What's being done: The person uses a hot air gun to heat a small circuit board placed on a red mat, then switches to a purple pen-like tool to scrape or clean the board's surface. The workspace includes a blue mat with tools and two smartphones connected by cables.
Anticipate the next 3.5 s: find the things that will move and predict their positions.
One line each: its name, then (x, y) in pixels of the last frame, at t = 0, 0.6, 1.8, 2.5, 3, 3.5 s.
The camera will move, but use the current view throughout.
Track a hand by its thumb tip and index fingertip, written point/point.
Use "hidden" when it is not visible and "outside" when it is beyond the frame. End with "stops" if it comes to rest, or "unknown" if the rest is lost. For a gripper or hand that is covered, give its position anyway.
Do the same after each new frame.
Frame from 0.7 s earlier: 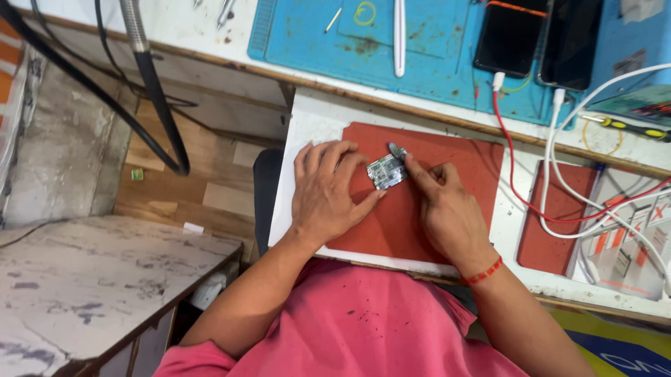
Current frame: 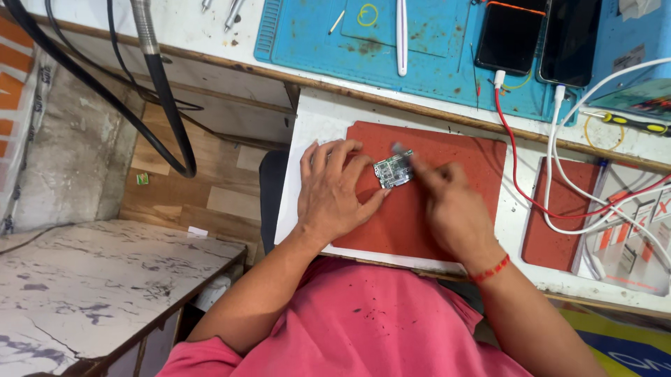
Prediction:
small grey cleaning brush: (404, 155) (401, 162) (415, 152) (415, 152) (390, 164) (409, 166)
right hand: (435, 193)/(414, 157) (429, 200)/(409, 168) (439, 189)/(424, 157) (442, 188)/(425, 158) (426, 198)/(400, 166) (441, 205)/(419, 167)

